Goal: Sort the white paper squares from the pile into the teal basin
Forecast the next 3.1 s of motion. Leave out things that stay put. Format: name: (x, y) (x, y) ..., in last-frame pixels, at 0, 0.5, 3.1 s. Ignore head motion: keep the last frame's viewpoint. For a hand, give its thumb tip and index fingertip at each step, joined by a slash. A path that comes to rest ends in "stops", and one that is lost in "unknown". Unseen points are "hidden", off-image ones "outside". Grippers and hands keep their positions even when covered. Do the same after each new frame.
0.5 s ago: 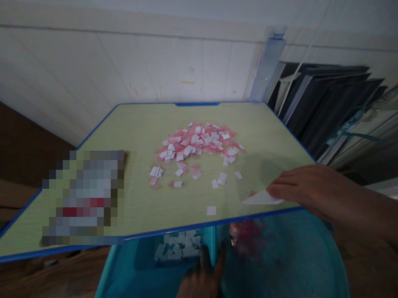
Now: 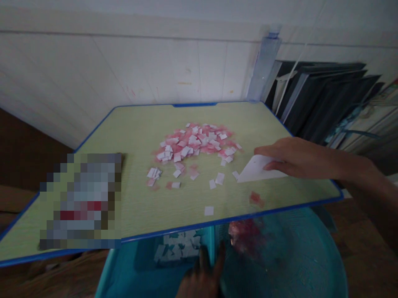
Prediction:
white scraper card: (258, 169) (247, 190) hidden
right hand: (265, 165)/(254, 164) (249, 181)/(226, 178) unknown

